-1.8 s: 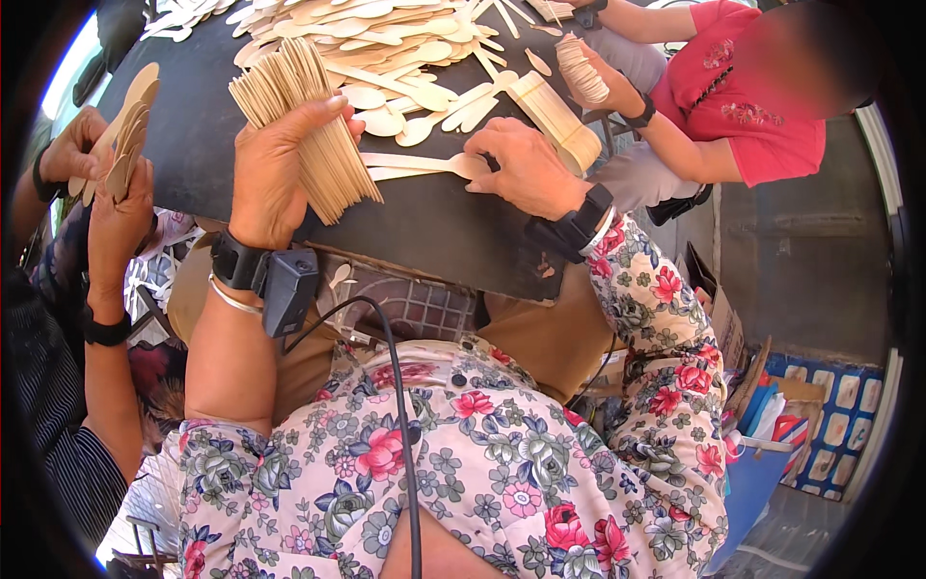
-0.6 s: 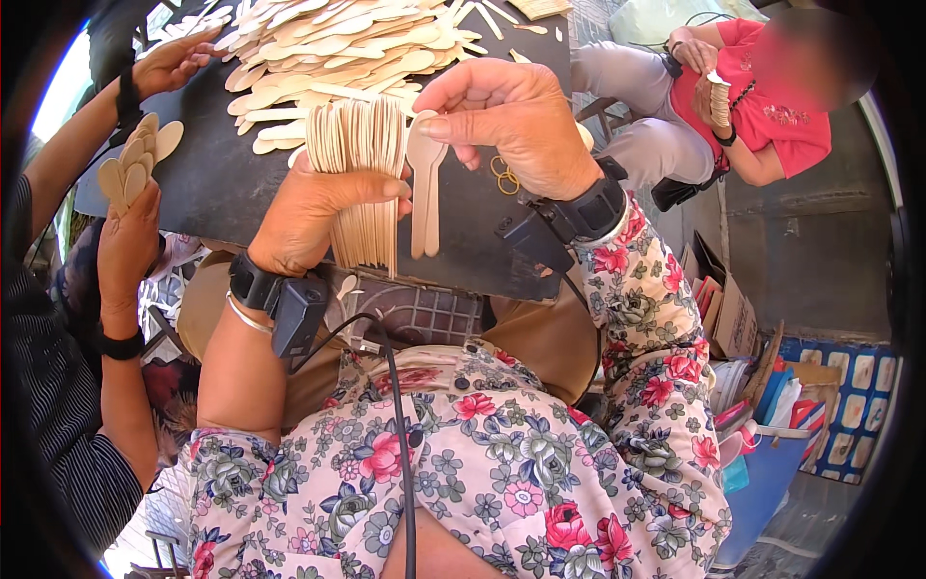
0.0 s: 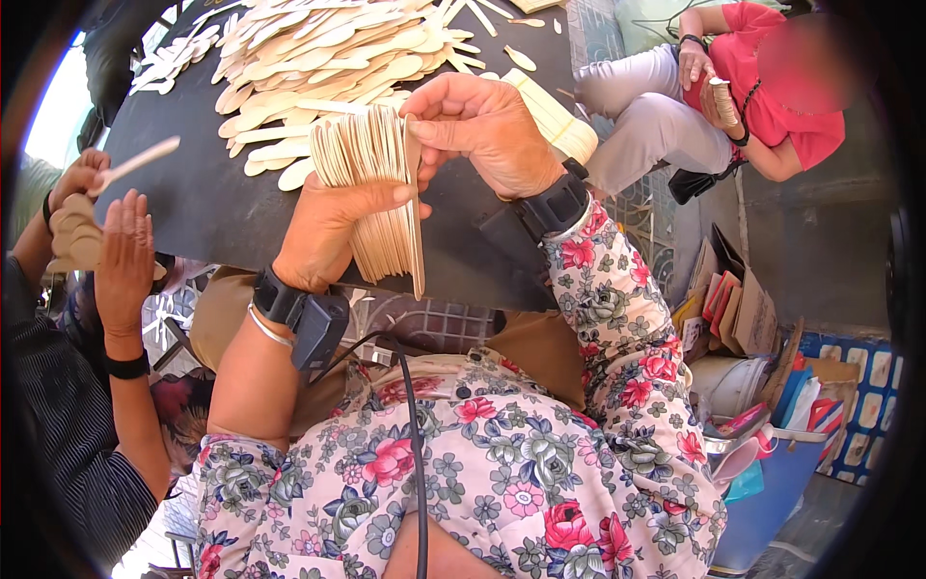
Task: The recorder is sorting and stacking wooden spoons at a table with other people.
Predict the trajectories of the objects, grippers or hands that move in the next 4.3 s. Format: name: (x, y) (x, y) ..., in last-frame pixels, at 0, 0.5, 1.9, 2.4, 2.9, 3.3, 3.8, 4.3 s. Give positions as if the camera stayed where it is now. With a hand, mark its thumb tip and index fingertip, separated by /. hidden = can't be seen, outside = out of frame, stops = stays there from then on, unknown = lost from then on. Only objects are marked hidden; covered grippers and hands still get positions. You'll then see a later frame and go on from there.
thick stack of wooden spoons: (373, 188) (374, 188) (403, 155) (411, 154) (421, 188) (419, 188) (408, 187) (352, 185)
left hand: (410, 188)/(416, 152) (405, 186)/(407, 154) (426, 179)/(415, 138) (436, 181)/(437, 148) (451, 224)/(447, 163) (446, 235)/(460, 187) (440, 227)/(455, 187) (393, 181)/(394, 169)
right hand: (421, 127)/(405, 114) (419, 131)/(402, 118) (404, 171)/(386, 112) (394, 186)/(376, 118) (389, 206)/(378, 170) (380, 208)/(380, 178) (366, 205)/(362, 173) (491, 57)/(472, 62)

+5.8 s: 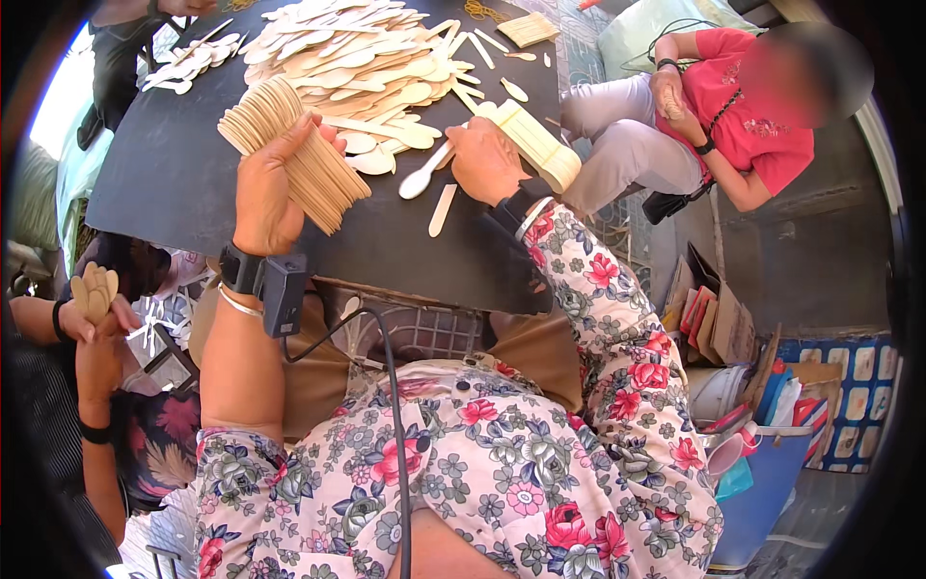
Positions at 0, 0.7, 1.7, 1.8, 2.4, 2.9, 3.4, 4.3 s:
thick stack of wooden spoons: (295, 153) (304, 154) (310, 154) (323, 154) (347, 170) (348, 167) (344, 166) (348, 177)
small bunch of wooden spoons: (430, 166) (432, 182) (468, 108) (476, 110) (416, 167) (407, 169) (405, 169) (425, 151)
left hand: (306, 122)/(319, 120) (318, 123)/(331, 124) (331, 123)/(342, 122) (344, 126)/(354, 126) (375, 141)/(379, 143) (370, 140)/(375, 138) (364, 129)/(373, 128) (371, 153)/(380, 150)
right hand: (463, 154)/(461, 148) (468, 172)/(466, 172) (478, 140)/(485, 137) (482, 139)/(487, 137) (442, 204)/(429, 187) (428, 204)/(403, 174) (439, 199)/(414, 181) (443, 173)/(438, 174)

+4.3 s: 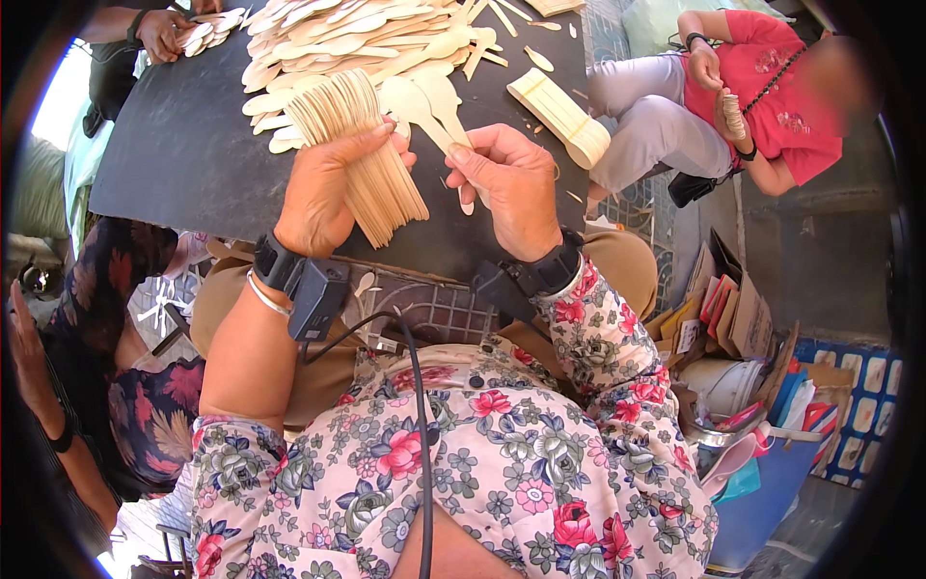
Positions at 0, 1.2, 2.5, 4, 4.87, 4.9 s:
thick stack of wooden spoons: (357, 155) (359, 159) (379, 144) (373, 168) (246, 157) (246, 155)
small bunch of wooden spoons: (440, 127) (418, 143) (429, 106) hidden hidden hidden
left hand: (381, 129)/(391, 126) (388, 128)/(392, 125) (415, 135)/(407, 112) (397, 156)/(410, 132) (249, 129)/(261, 106) (248, 130)/(261, 105)
right hand: (459, 150)/(454, 151) (445, 177)/(442, 148) (452, 151)/(451, 104) (424, 194)/(400, 192) (447, 206)/(464, 196) (451, 204)/(464, 196)

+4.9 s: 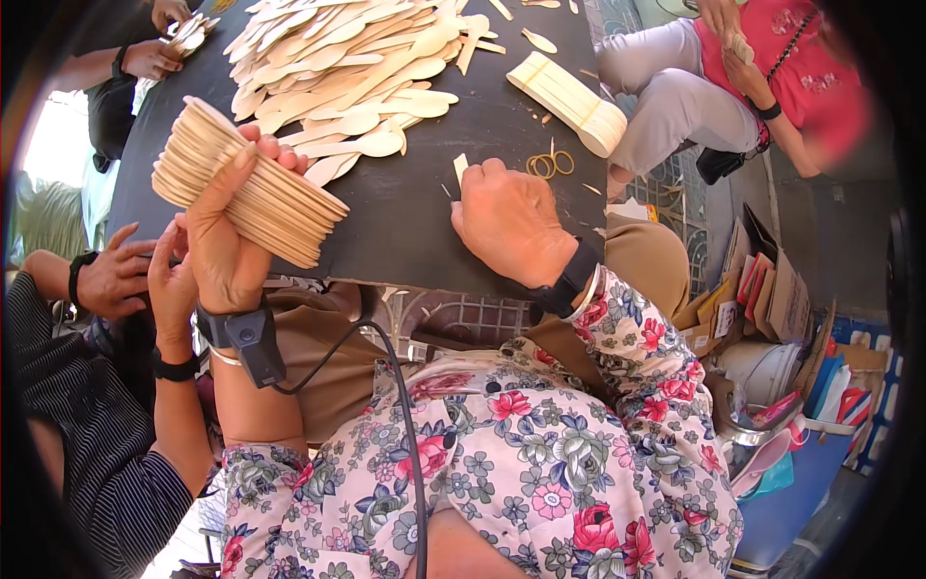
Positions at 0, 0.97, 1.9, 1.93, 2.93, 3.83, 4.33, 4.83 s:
thick stack of wooden spoons: (249, 184) (427, 242) (358, 178) (355, 175) (403, 189) (390, 165) (395, 184) (394, 193)
single wooden spoon: hidden (410, 95) (456, 97) (458, 100) (463, 181) hidden hidden hidden
left hand: (246, 161)/(257, 134) (471, 273)/(477, 223) (406, 176)/(402, 146) (401, 171)/(399, 141) (437, 198)/(451, 172) (426, 185)/(414, 145) (425, 215)/(416, 160) (431, 223)/(421, 169)
right hand: (464, 204)/(477, 195) (394, 88)/(394, 77) (489, 87)/(487, 84) (494, 87)/(492, 83) (460, 152)/(449, 122) (460, 159)/(444, 101) (454, 200)/(432, 125) (446, 202)/(433, 134)

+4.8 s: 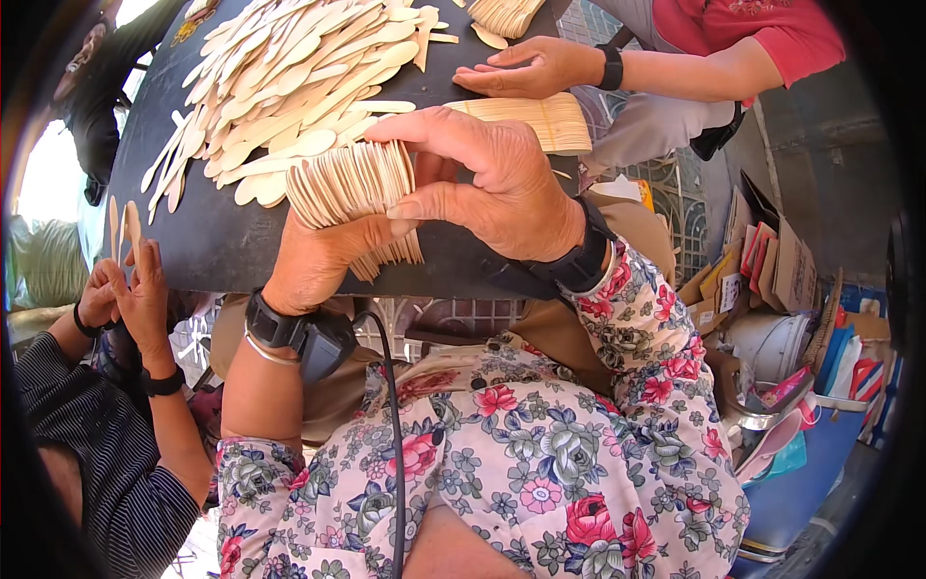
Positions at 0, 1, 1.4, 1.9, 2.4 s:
thick stack of wooden spoons: (357, 200) (322, 207) (283, 216) (283, 203) (281, 193)
left hand: (400, 225)/(387, 170) (360, 208)/(365, 183) (299, 201)/(308, 181) (298, 180)/(305, 161) (295, 168)/(298, 150)
right hand: (406, 203)/(383, 137) (469, 102)/(461, 68) (525, 118)/(531, 115) (475, 148)/(486, 146) (443, 53)/(437, 52)

